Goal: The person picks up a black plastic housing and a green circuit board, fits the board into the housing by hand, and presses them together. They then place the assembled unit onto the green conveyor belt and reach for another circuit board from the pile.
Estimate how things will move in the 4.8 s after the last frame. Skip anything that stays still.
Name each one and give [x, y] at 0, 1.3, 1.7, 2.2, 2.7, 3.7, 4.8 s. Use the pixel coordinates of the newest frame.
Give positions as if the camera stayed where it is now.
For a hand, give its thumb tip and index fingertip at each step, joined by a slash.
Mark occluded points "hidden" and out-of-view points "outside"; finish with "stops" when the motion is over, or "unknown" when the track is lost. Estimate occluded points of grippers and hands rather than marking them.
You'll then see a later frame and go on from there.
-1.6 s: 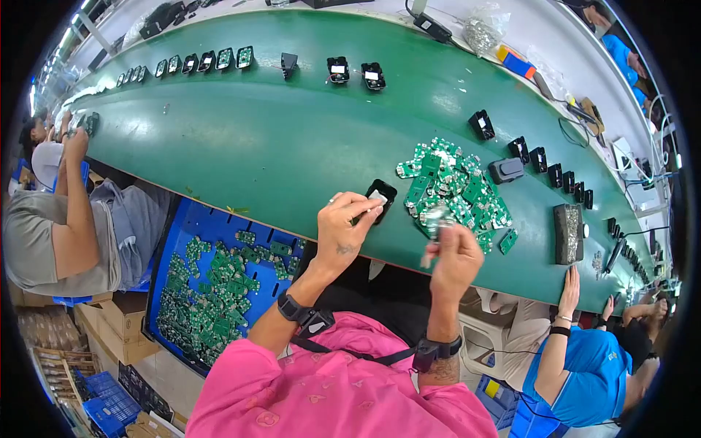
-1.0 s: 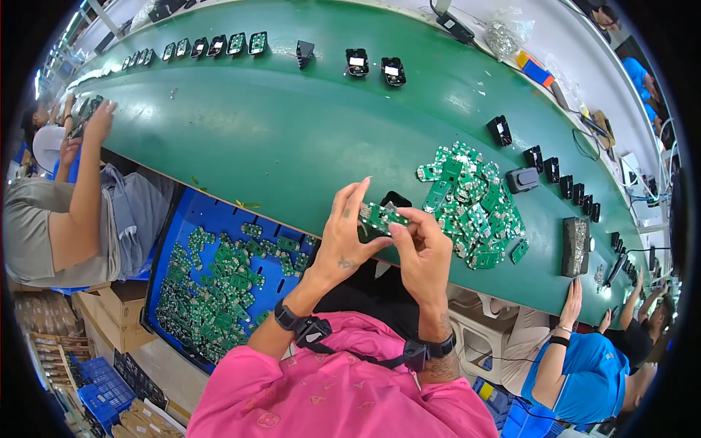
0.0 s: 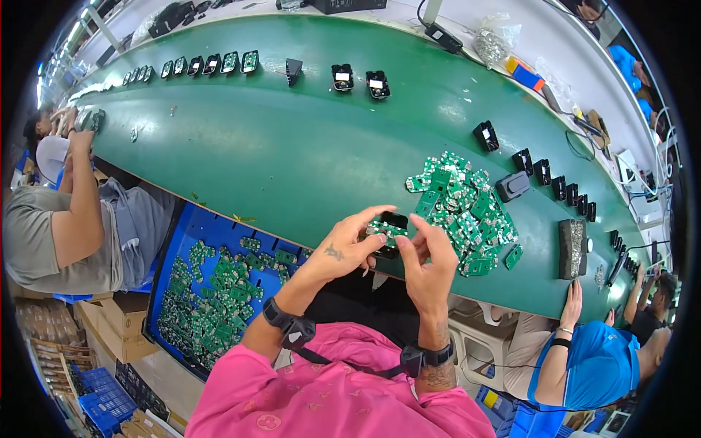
black plastic housing: [391, 228] [415, 241] [418, 242] [414, 247] [415, 249] [418, 262] [394, 257]
green circuit board: [386, 231] [417, 260] [417, 260] [418, 266] [420, 268] [409, 281] [393, 264]
left hand: [386, 238]/[393, 212] [402, 269]/[423, 234] [405, 270]/[421, 230] [404, 274]/[426, 236] [404, 276]/[425, 238] [404, 289]/[423, 245] [390, 273]/[391, 236]
right hand: [405, 235]/[415, 214] [422, 277]/[424, 275] [420, 277]/[423, 272] [424, 281]/[425, 275] [424, 279]/[429, 281] [420, 293]/[426, 293] [519, 199]/[524, 188]

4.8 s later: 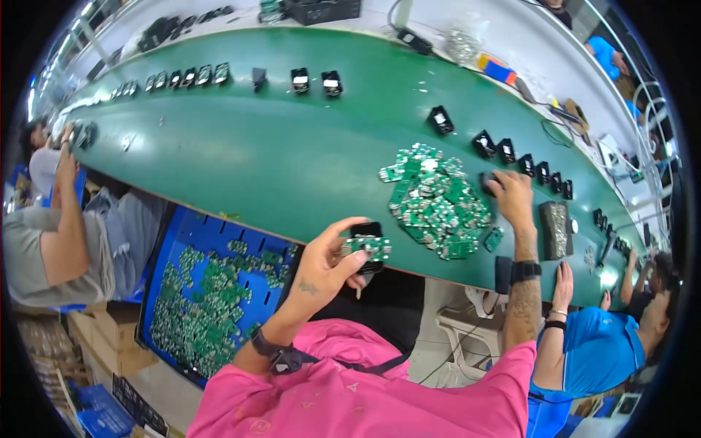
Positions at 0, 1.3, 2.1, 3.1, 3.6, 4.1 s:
black plastic housing: [367, 241] [393, 274] [380, 259] [391, 262] [387, 259] [383, 256]
green circuit board: [367, 247] [402, 298] [404, 271] [388, 279] [389, 264] [383, 258]
left hand: [364, 256]/[363, 222] [387, 292]/[401, 253] [377, 270]/[374, 232] [379, 274]/[393, 247] [376, 271]/[386, 238] [372, 262]/[382, 239]
right hand: [493, 184]/[497, 174] [417, 279]/[417, 269] [424, 266]/[415, 268] [396, 284]/[392, 287] [399, 269]/[396, 273] [390, 267]/[394, 268]

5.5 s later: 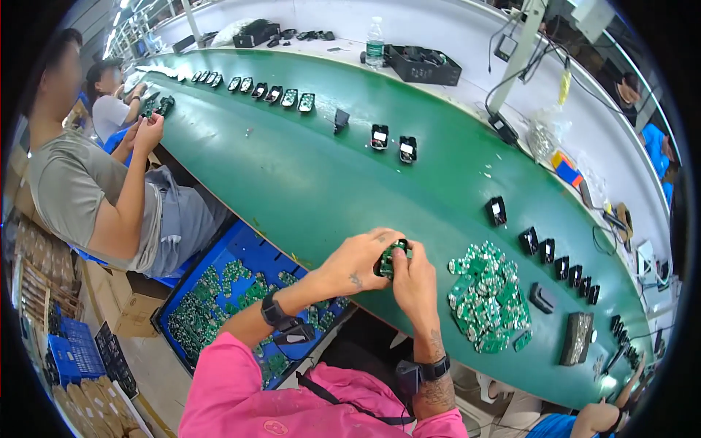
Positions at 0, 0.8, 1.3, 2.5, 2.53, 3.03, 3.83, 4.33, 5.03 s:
black plastic housing: [392, 260] [336, 144] [315, 104] stops
green circuit board: [391, 260] [336, 144] [315, 103] stops
black plastic housing: [341, 119] [329, 122] [378, 229] [392, 229] [392, 229] [392, 229] [414, 264] [439, 271] [451, 275]
green circuit board: hidden hidden hidden [401, 235] [400, 236] [399, 244] [401, 272] [435, 290] [448, 295]
left hand: [390, 276]/[408, 234] [321, 139]/[334, 109] [371, 246]/[399, 208] [371, 278]/[376, 272] [371, 277]/[375, 270] [371, 242]/[367, 214] [403, 280]/[412, 247] [422, 296]/[437, 255] [435, 300]/[464, 269]
right hand: [398, 249]/[404, 245] [362, 263]/[371, 257] [465, 289]/[470, 299] [416, 224]/[419, 240] [415, 225]/[418, 241] [414, 235]/[413, 249] [416, 275]/[417, 268] [443, 305]/[445, 302] [452, 308]/[451, 306]

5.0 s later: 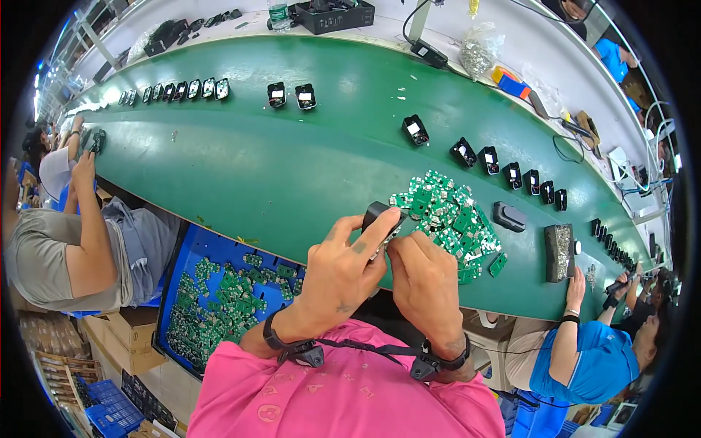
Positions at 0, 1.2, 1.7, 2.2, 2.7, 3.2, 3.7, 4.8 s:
black plastic housing: [382, 220] [413, 268] [409, 263] [414, 263] [411, 252] [409, 254] [405, 255] [412, 245]
green circuit board: [386, 241] [410, 291] [416, 278] [420, 278] [423, 263] [413, 258] [406, 259] [413, 247]
left hand: [375, 249]/[392, 211] [403, 290]/[414, 247] [397, 265]/[410, 232] [398, 274]/[416, 244] [398, 261]/[409, 229] [393, 261]/[401, 230] [392, 254]/[398, 228] [395, 249]/[398, 226]
right hand: [394, 253]/[393, 251] [427, 275]/[429, 290] [429, 261]/[421, 273] [425, 262]/[426, 270] [420, 267]/[411, 271] [414, 262]/[413, 273] [404, 263]/[413, 276] [410, 246]/[419, 222]

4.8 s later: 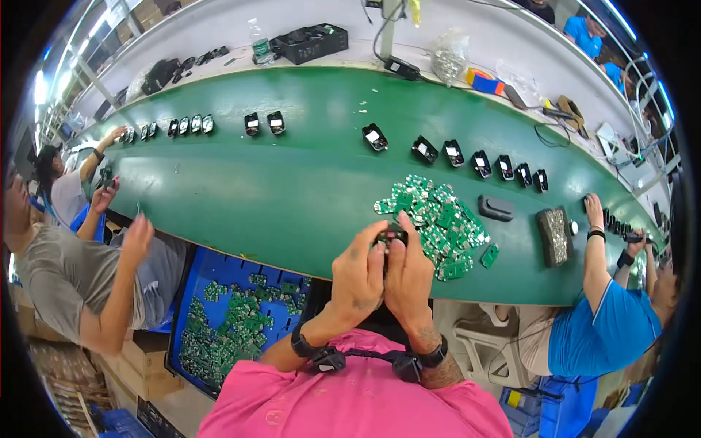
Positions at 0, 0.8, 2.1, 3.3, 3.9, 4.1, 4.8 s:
black plastic housing: [391, 238] [363, 215] [294, 119] [281, 118] stops
green circuit board: [390, 238] [363, 211] [294, 118] [281, 117] stops
black plastic housing: [276, 123] [276, 123] [334, 225] [339, 223] [350, 224] stops
green circuit board: hidden hidden hidden hidden hidden [405, 222] [351, 230]
left hand: [378, 245]/[379, 224] [363, 200]/[368, 198] [303, 143]/[296, 111] [322, 242]/[312, 230] [343, 225]/[340, 215] [341, 226]/[338, 219] [343, 235]/[340, 228]
right hand: [393, 242]/[400, 220] [372, 205]/[370, 218] [331, 234]/[337, 221] [410, 216]/[411, 197] [410, 210]/[413, 200] [399, 218]/[399, 214] [361, 232]/[361, 242]

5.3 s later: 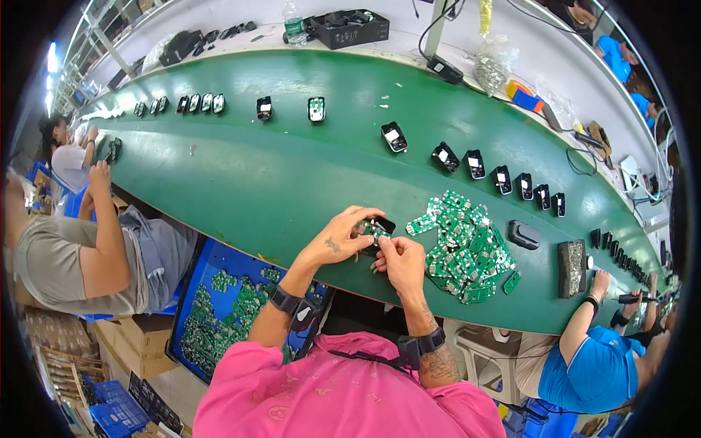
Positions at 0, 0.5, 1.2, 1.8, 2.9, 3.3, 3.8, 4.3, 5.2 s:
black plastic housing: [379, 229] [388, 235] [394, 233] [404, 241] [406, 249] [402, 256] [407, 263] [416, 278] [408, 273]
green circuit board: [376, 231] [376, 245] [395, 250] [402, 258] [404, 271] [401, 271] [409, 272] [412, 294] [407, 275]
left hand: [370, 239]/[379, 214] [383, 251]/[386, 221] [388, 258]/[383, 216] [395, 267]/[396, 225] [399, 274]/[408, 241] [402, 283]/[398, 236] [406, 284]/[408, 243] [408, 288]/[412, 254] [397, 278]/[403, 253]
right hand: [382, 237]/[381, 249] [385, 243]/[386, 237] [405, 263]/[406, 263] [412, 269]/[414, 269] [414, 277]/[415, 276] [420, 272]/[421, 270] [416, 278]/[411, 284] [419, 292]/[425, 298] [417, 272]/[422, 266]

